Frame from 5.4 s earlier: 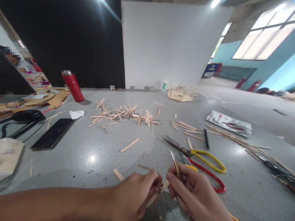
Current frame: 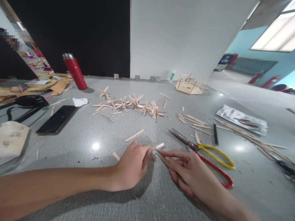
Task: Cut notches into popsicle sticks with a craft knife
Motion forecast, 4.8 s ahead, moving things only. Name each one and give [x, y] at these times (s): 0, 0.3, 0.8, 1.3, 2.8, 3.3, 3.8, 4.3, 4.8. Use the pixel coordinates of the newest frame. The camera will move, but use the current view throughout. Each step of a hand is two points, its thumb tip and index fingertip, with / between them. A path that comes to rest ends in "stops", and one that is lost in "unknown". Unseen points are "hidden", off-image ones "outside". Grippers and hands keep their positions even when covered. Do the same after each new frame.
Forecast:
metal craft knife: [168, 165] [159, 152] [167, 145] [201, 150] hidden [195, 155] [190, 158] [186, 161] [188, 161]
notched popsicle stick: [153, 149] [152, 148] [148, 139] [168, 161] [169, 175] [170, 173] [165, 189] [159, 197] [161, 203]
left hand: [152, 150]/[146, 163] [153, 148]/[147, 162] [149, 139]/[147, 154] [169, 162]/[168, 180] [157, 183]/[165, 184] [165, 178]/[166, 177] [162, 188]/[167, 188] [162, 191]/[166, 188] [163, 195]/[171, 191]
right hand: [165, 155]/[159, 154] [181, 172]/[158, 152] [187, 164]/[166, 144] [176, 151]/[181, 167] unknown

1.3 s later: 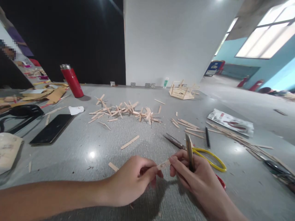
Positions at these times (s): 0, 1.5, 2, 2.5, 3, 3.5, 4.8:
metal craft knife: [190, 153] hidden [186, 159] [181, 162] [178, 165] [179, 165] hidden
notched popsicle stick: [161, 166] [164, 180] [163, 178] [159, 195] [153, 204] [155, 209] [162, 162]
left hand: [161, 167]/[162, 185] [152, 190]/[160, 190] [158, 184]/[159, 182] [157, 194]/[161, 194] [156, 197]/[159, 194] [156, 201]/[164, 196] [160, 172]/[158, 187]

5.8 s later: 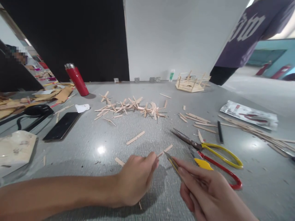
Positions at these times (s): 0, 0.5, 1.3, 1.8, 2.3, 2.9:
metal craft knife: [176, 169] [176, 171] [169, 168] [176, 166] [174, 167] [175, 161]
notched popsicle stick: [161, 154] [160, 156] [162, 159] [157, 151] [160, 151] [157, 163]
left hand: [157, 161]/[154, 171] [158, 162]/[155, 171] [158, 163]/[154, 173] [156, 157]/[154, 169] [158, 155]/[157, 170] [155, 163]/[150, 174]
right hand: [173, 165]/[163, 165] [169, 166]/[164, 179] [184, 184]/[165, 161] [175, 163]/[167, 164] [179, 178]/[167, 151] [195, 178]/[174, 161]

